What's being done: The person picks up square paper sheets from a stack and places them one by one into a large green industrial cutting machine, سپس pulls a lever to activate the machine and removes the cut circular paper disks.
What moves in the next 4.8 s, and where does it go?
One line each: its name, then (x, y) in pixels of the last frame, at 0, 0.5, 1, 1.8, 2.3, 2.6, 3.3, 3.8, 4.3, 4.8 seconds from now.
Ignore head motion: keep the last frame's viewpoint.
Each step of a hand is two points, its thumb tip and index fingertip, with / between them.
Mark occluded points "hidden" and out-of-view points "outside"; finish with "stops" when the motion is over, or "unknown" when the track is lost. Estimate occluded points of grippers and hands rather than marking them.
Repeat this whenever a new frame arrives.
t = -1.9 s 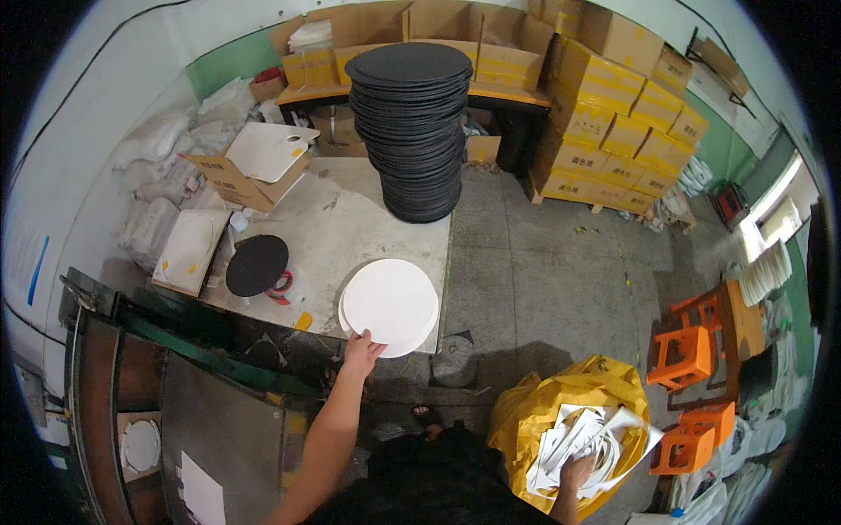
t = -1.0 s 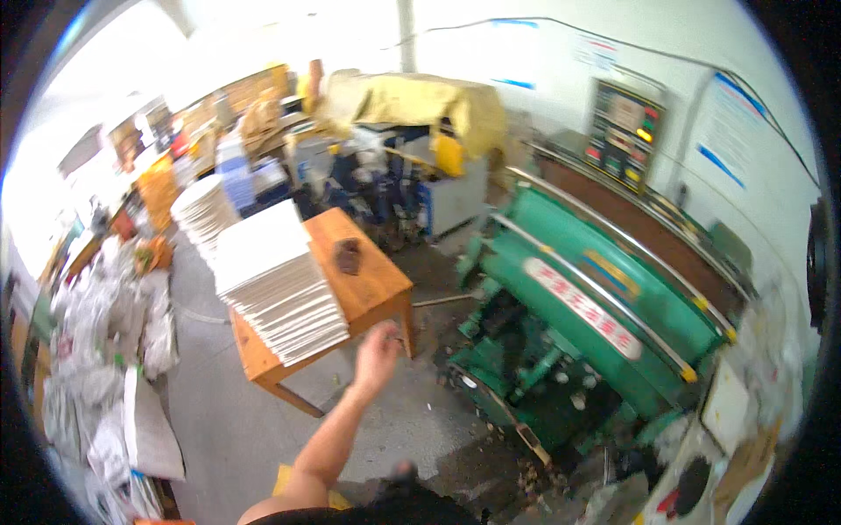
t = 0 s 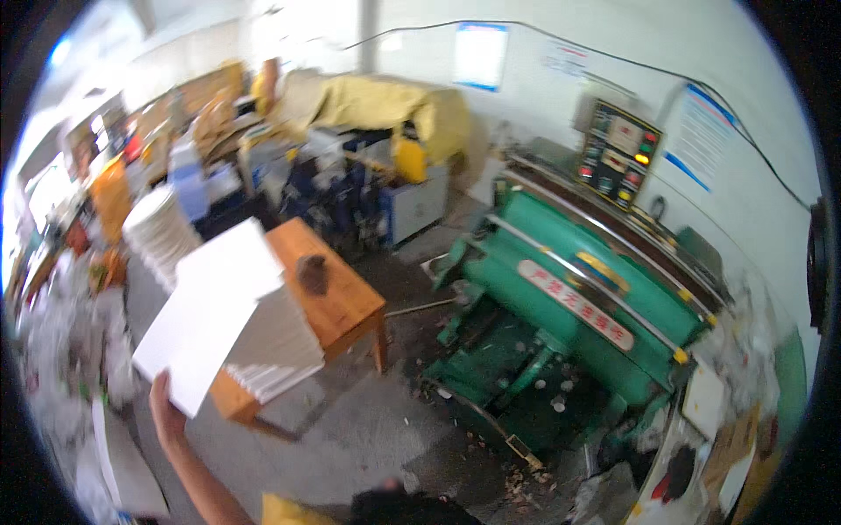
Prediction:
white paper sheet with die-cut disc: (561, 345) (561, 345) (561, 345) (556, 344) (661, 425) (668, 471) (684, 502) (680, 515) outside (683, 481)
white paper sheet with die-cut disc: (195, 339) (372, 341) (495, 423) (510, 410) (549, 374) (555, 345) (561, 347) (568, 334) stops
left hand: (163, 372)/(175, 366) (308, 356)/(300, 343) (445, 420)/(442, 415) (466, 423)/(466, 419) (520, 388)/(523, 386) (542, 360)/(542, 361) (581, 375)/(582, 359) (670, 490)/(670, 467) outside (662, 474)/(663, 466)
right hand: (513, 518)/(510, 524) (495, 476)/(495, 470) (587, 377)/(586, 383) (569, 367)/(568, 369) (656, 467)/(659, 463) (653, 513)/(656, 513) outside outside outside unknown

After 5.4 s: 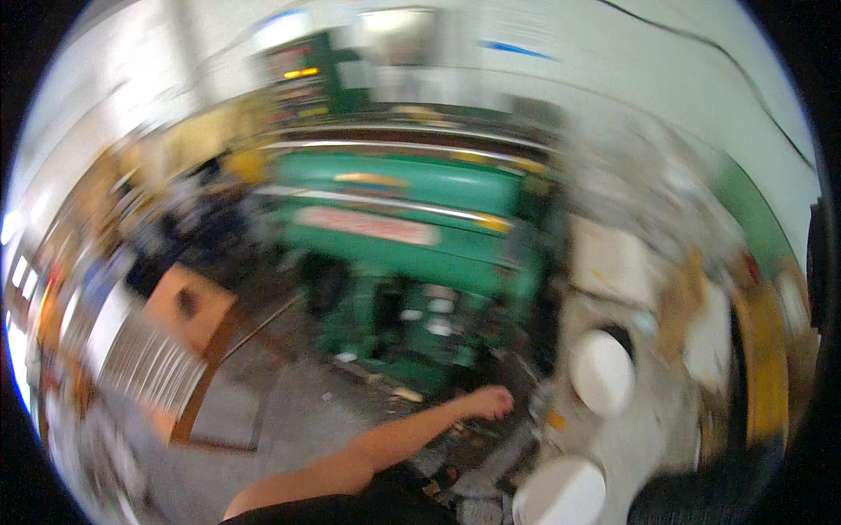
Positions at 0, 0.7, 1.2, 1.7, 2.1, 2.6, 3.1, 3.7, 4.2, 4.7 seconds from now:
white paper sheet with die-cut disc: (379, 252) (379, 252) (379, 252) (377, 258) (467, 288) (467, 379) (443, 434) outside (573, 517) (566, 497)
white paper sheet with die-cut disc: (110, 325) (119, 315) (110, 365) (313, 343) (378, 273) (377, 269) stops
left hand: (497, 405)/(501, 402) (101, 350)/(109, 353) (99, 399)/(102, 397) (273, 366)/(280, 362) (369, 297)/(375, 296) (420, 294)/(412, 272) (414, 303)/(420, 302) (458, 474)/(460, 475) (547, 482)/(551, 481) (532, 465)/(531, 464)
right hand: (509, 493)/(500, 496) (383, 449)/(392, 449) (413, 308)/(418, 311) (422, 270)/(422, 272) (514, 341)/(521, 333) (494, 443)/(518, 441) (446, 507)/(458, 502) outside outside outside

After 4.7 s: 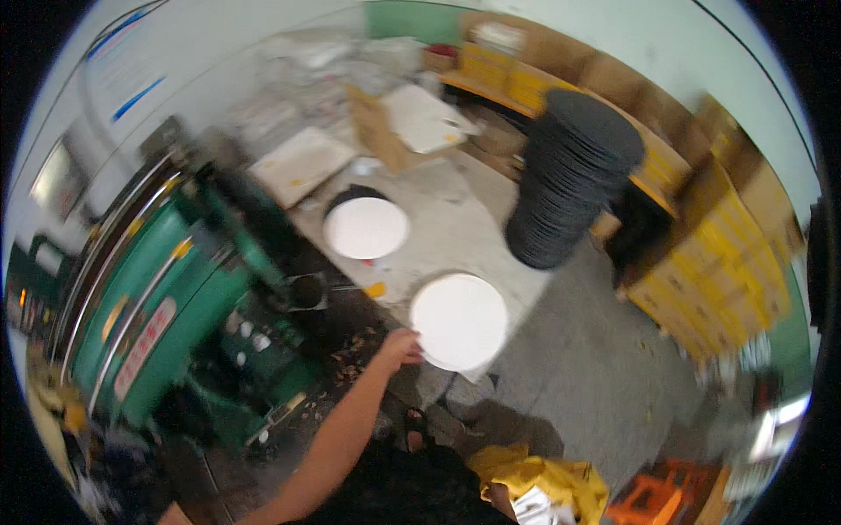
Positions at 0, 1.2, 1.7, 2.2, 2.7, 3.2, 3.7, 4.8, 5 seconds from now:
white paper sheet with die-cut disc: (182, 363) (182, 363) (182, 363) (180, 367) (208, 324) (265, 361) (291, 429) (472, 318) (476, 322)
white paper sheet with die-cut disc: hidden hidden outside (197, 457) (181, 372) (176, 368) (122, 358) stops
right hand: (484, 490)/(486, 485) (330, 437)/(336, 433) (201, 344)/(208, 342) (199, 343)/(202, 343) (263, 311)/(265, 304) (326, 373)/(340, 358) (361, 450)/(368, 440) outside outside

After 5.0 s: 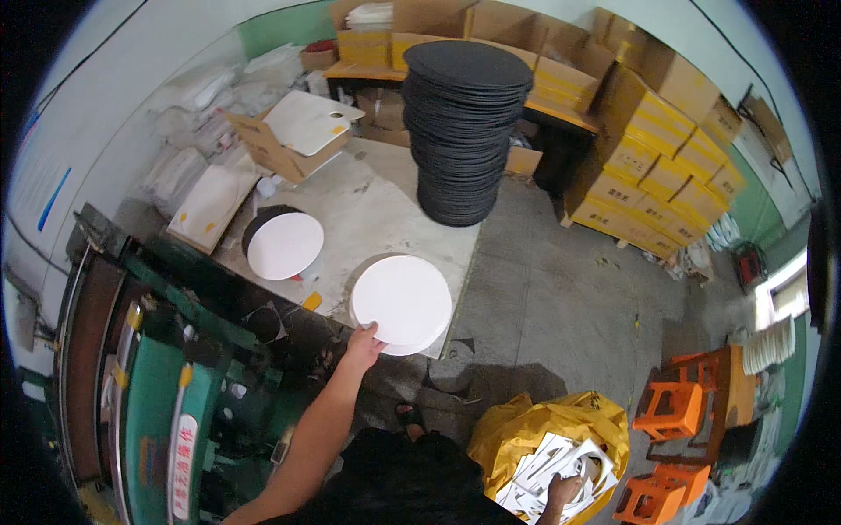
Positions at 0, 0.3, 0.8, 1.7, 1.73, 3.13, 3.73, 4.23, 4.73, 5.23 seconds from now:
white paper sheet with die-cut disc: (125, 469) (125, 469) (125, 469) (125, 469) (125, 469) (185, 455) (178, 454) (185, 465) (196, 450) (189, 429)
left hand: (377, 321)/(374, 318) (371, 330)/(374, 329) outside unknown
right hand: (559, 476)/(579, 474) (489, 423)/(494, 418) (378, 410)/(383, 409) (325, 522)/(323, 510) (319, 523)/(319, 512) (187, 425)/(191, 419) (184, 419)/(188, 411) (221, 412)/(227, 403) (269, 399)/(273, 388) (259, 390)/(261, 377)

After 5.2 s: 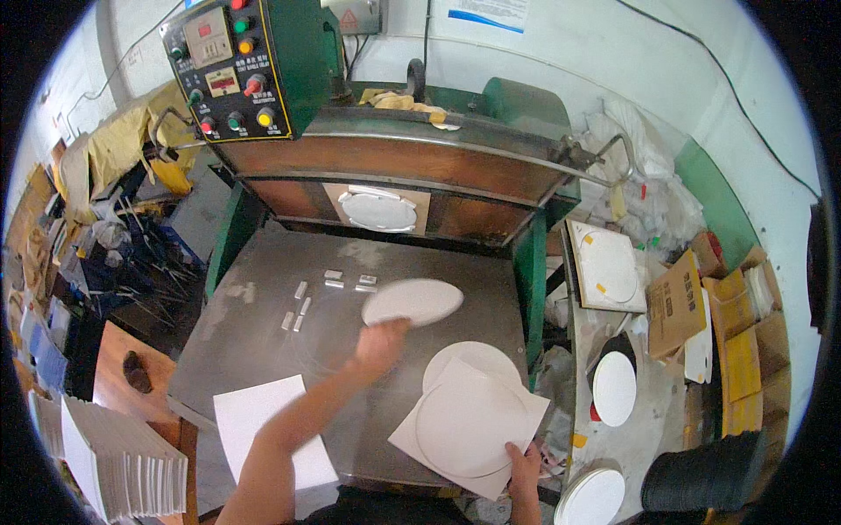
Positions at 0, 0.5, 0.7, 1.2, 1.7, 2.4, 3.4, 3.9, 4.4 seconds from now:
white paper sheet with die-cut disc: (469, 427) (471, 476) (485, 502) (509, 507) (491, 506) (513, 513) outside outside outside
white paper disc: (413, 303) (474, 466) (528, 449) (537, 457) hidden hidden hidden hidden hidden
white paper disc: (470, 365) (470, 365) (470, 365) (443, 424) (422, 431) (436, 429) (494, 449) hidden hidden
left hand: (398, 337)/(403, 326) (433, 500)/(449, 494) (432, 461)/(441, 448) (437, 480)/(451, 463) (425, 491)/(427, 471) (450, 500)/(451, 483) (499, 521)/(509, 499) outside/(505, 516) (505, 524)/(506, 513)
right hand: (509, 448)/(514, 437) (508, 493)/(507, 484) (509, 518)/(513, 507) (523, 520)/(524, 510) (508, 517)/(510, 505) outside outside outside outside

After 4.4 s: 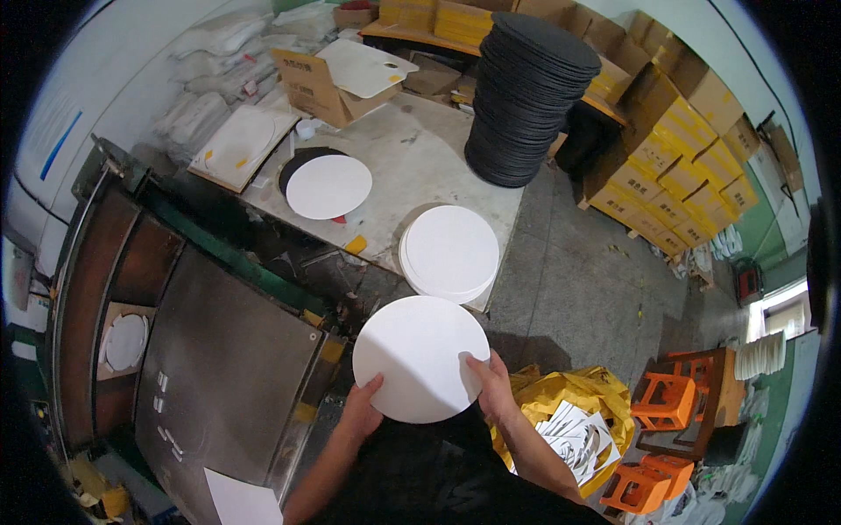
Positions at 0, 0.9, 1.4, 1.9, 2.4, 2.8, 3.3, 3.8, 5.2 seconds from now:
white paper sheet with die-cut disc: (420, 358) (448, 260) (449, 256) (440, 254) (440, 254) (440, 254) (440, 254) hidden hidden
square white paper sheet: (243, 500) (243, 500) (243, 500) (246, 520) (226, 449) (196, 411) (202, 405) (192, 416) hidden
left hand: (381, 377)/(383, 363) (417, 265)/(414, 262) (363, 391)/(363, 386) outside (242, 502)/(244, 494) (277, 523)/(276, 517) (296, 518)/(297, 510) (284, 517)/(285, 507) unknown
right hand: (471, 357)/(470, 347) (481, 261)/(489, 256) (484, 257)/(495, 255) (387, 278)/(385, 262) (256, 411)/(255, 397) (214, 390)/(214, 380) (204, 375)/(205, 357) (172, 381)/(174, 370) unknown

